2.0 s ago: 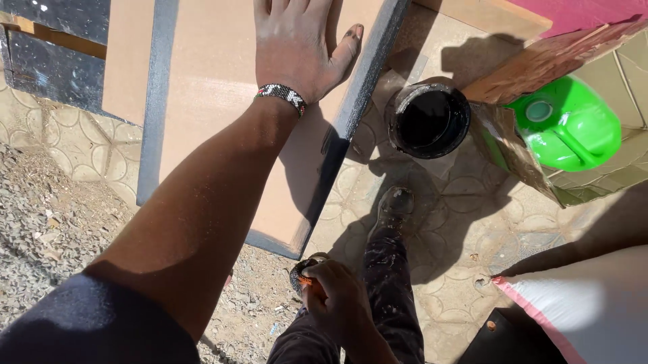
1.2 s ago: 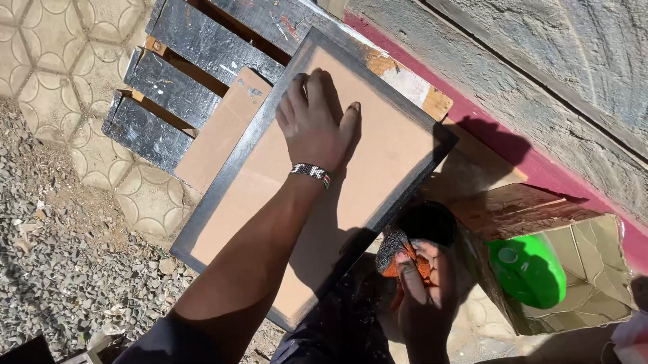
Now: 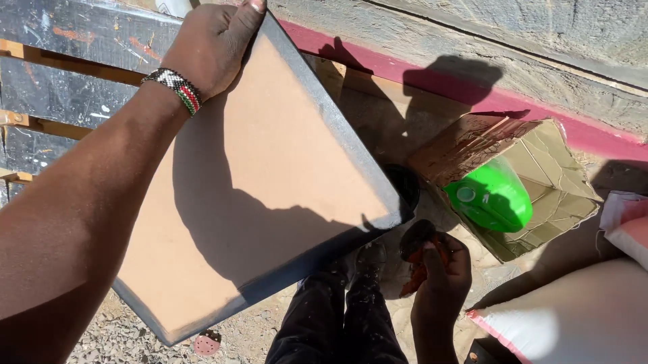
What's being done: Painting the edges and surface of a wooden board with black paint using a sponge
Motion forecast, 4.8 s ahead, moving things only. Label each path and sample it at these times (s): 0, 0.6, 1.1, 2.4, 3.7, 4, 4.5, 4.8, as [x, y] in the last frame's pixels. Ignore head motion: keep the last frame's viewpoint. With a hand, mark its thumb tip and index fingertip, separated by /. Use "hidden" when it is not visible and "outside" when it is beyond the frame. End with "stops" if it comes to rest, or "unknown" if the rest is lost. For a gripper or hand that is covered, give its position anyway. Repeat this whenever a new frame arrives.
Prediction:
wooden board with black-painted edges: [248, 182] [198, 191] stops
orange sponge with black paint: [420, 250] [433, 261] [395, 210] [381, 212] [359, 207] [332, 316] [374, 169] [341, 296]
left hand: [262, 4]/[222, 48] [371, 157]/[337, 159] [394, 225]/[399, 208] [390, 252]/[377, 242] [329, 183]/[291, 160] [318, 174]/[288, 152] [325, 179]/[282, 159] [323, 179]/[278, 159]
right hand: [429, 247]/[435, 238] [445, 259]/[448, 252] [397, 210]/[396, 204] [377, 206]/[377, 208] [358, 212]/[360, 207] [329, 318]/[331, 312] [373, 174]/[376, 166] [341, 282]/[343, 284]

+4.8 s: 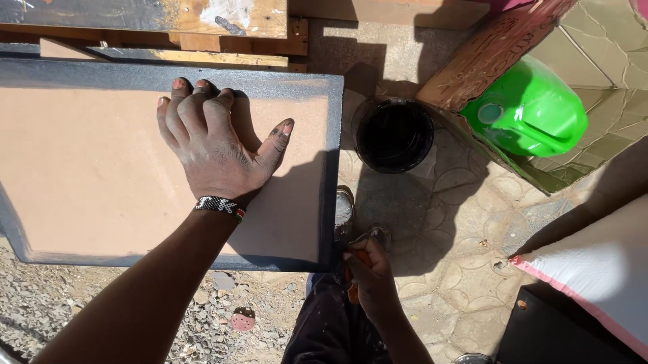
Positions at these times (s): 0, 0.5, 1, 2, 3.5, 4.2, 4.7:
orange sponge with black paint: [349, 265] [352, 204] [362, 110] [367, 37] [379, 119] [348, 260] [358, 288]
left hand: [288, 124]/[226, 109] [290, 121]/[228, 110] [281, 124]/[228, 104] [274, 126]/[228, 106] [282, 121]/[225, 101] [282, 122]/[225, 104] [270, 120]/[222, 106]
right hand: [347, 249]/[351, 251] [351, 194]/[354, 196] [369, 102]/[365, 99] [374, 30]/[405, 44] [388, 120]/[384, 109] [331, 244]/[340, 251] [363, 272]/[351, 272]

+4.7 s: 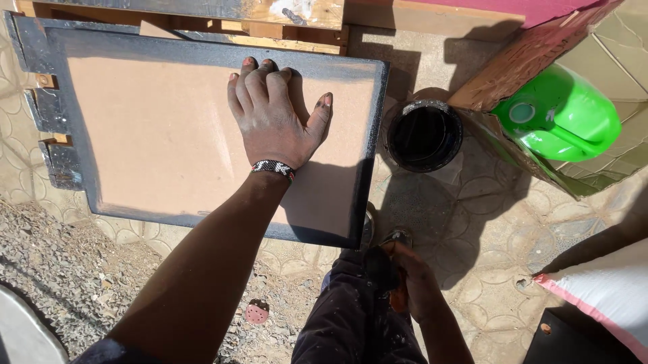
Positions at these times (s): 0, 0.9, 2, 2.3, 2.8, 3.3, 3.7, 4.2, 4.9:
wooden board with black-painted edges: [221, 142] [221, 142] [240, 135] [230, 139] [199, 156] [206, 134] [212, 100] [212, 100] [214, 126]
orange sponge with black paint: [385, 271] [354, 218] [343, 208] [347, 218] [366, 223] [347, 233] [347, 243] [403, 227] [448, 106]
left hand: [327, 95]/[286, 81] [316, 93]/[282, 52] [285, 59]/[271, 60] [262, 64]/[262, 55] [209, 62]/[214, 41] [127, 124]/[122, 126] [39, 103]/[31, 96] [345, 249]/[355, 235] [292, 186]/[305, 205]
right hand: [391, 256]/[378, 256] [371, 199]/[365, 188] [353, 205]/[358, 195] [356, 212]/[362, 203] [378, 221]/[383, 209] [359, 223]/[363, 211] [360, 233]/[357, 221] [419, 226]/[398, 225] [453, 82]/[434, 80]

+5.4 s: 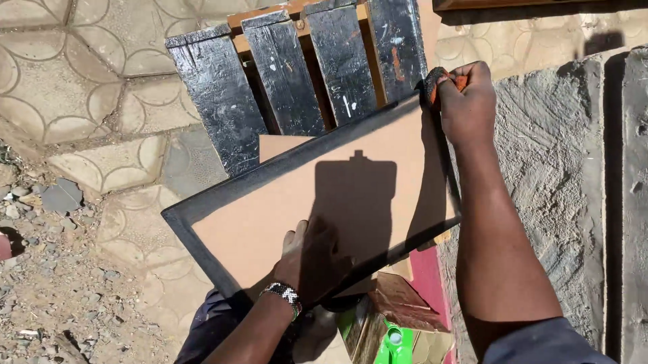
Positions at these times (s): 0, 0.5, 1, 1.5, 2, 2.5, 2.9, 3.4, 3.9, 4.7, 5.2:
wooden board with black-painted edges: [329, 202] [293, 266] stops
orange sponge with black paint: [440, 88] [199, 247] [390, 362] [359, 322] [383, 134] [444, 114] [196, 183] [366, 328] [345, 285] [341, 270] [339, 294]
left hand: [352, 259]/[336, 242] [331, 288]/[324, 276] [304, 317]/[301, 296] [320, 330]/[326, 319] [324, 228]/[306, 243] [327, 222]/[306, 249] [311, 241]/[306, 251] [323, 323]/[322, 324] [333, 324]/[334, 328] [314, 313]/[310, 311] [313, 303]/[317, 316]
right hand: [443, 81]/[452, 80] [200, 249]/[210, 235] [397, 363]/[403, 350] [370, 317]/[372, 305] [386, 129]/[390, 125] [444, 114]/[450, 111] [205, 177]/[217, 169] [368, 330]/[384, 324] [341, 290]/[345, 282] [341, 275]/[342, 278] [348, 287]/[346, 284]

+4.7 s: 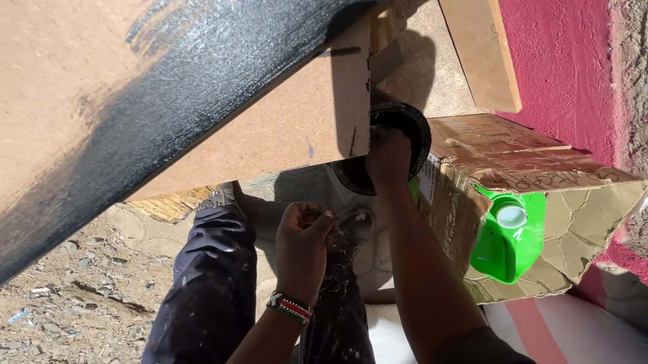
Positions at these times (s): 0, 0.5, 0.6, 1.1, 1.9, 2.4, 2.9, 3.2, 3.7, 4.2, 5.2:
orange sponge with black paint: [377, 136] [376, 173] [381, 175] [369, 171] [378, 196] [382, 187] [386, 179] [388, 174] [389, 182] [380, 182] outside
left hand: [331, 214]/[323, 213] [322, 199]/[334, 218] [319, 200]/[335, 215] [310, 200]/[328, 212] [324, 203]/[336, 212] [322, 200]/[336, 195] [314, 197]/[330, 196] [311, 196]/[329, 199] [311, 198]/[327, 201] [310, 200]/[322, 206] unknown
right hand: [377, 144]/[381, 149] [389, 158]/[385, 154] [388, 157]/[383, 151] [366, 173]/[367, 155] [387, 182]/[381, 190] [357, 141]/[355, 138] [354, 163]/[356, 150] [372, 192]/[373, 171] [384, 214]/[381, 177] [395, 225]/[386, 176] outside

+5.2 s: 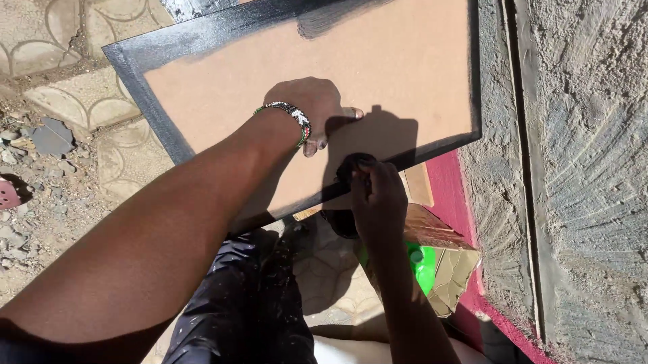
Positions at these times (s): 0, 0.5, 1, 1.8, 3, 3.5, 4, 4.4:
orange sponge with black paint: [356, 170] [419, 152] [242, 221] [299, 199] [482, 115] [456, 113] [428, 111] hidden
left hand: [346, 113]/[333, 128] [364, 111]/[325, 140] [363, 110]/[329, 132] [360, 111]/[325, 132] [358, 83]/[329, 120] [356, 77]/[324, 118] stops
right hand: [356, 171]/[358, 171] [422, 157]/[419, 151] [242, 228]/[241, 225] [287, 204]/[286, 211] [486, 117]/[483, 107] [185, 254]/[193, 263] [431, 114]/[434, 113] [171, 265]/[177, 263]

